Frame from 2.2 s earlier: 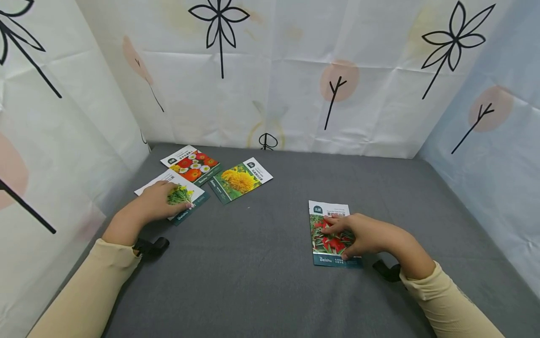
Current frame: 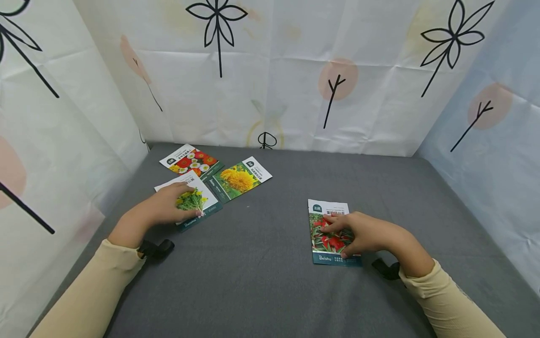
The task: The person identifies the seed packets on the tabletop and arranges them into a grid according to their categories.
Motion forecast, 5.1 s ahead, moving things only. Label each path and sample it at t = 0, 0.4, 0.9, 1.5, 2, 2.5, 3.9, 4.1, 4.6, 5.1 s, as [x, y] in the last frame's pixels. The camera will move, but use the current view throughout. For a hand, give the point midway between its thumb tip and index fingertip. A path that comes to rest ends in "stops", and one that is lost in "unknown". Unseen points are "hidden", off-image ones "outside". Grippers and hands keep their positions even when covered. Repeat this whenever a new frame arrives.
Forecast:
white dandelion seed packet: [187, 197] [189, 198] [191, 199] [192, 200] [193, 200] [194, 201] [198, 202] [198, 203] stops
left hand: [196, 202] [197, 204] [198, 204] [200, 206] [201, 206] [202, 206] [206, 209] stops

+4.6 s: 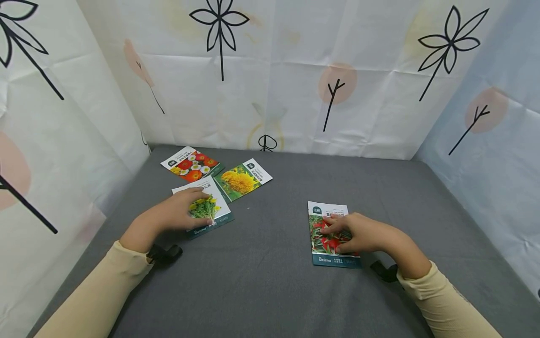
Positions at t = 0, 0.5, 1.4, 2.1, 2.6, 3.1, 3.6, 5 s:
white dandelion seed packet: [201, 205] [202, 205] [204, 206] [205, 206] [206, 207] [208, 207] hidden [212, 209]

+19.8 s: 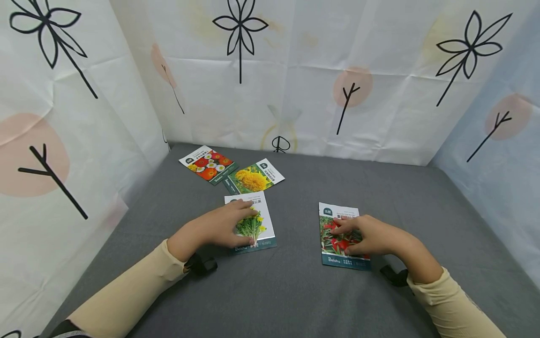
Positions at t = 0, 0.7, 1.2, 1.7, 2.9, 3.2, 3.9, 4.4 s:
white dandelion seed packet: [250, 221] [251, 221] [251, 221] hidden [272, 226] [278, 228] [291, 228] [292, 228]

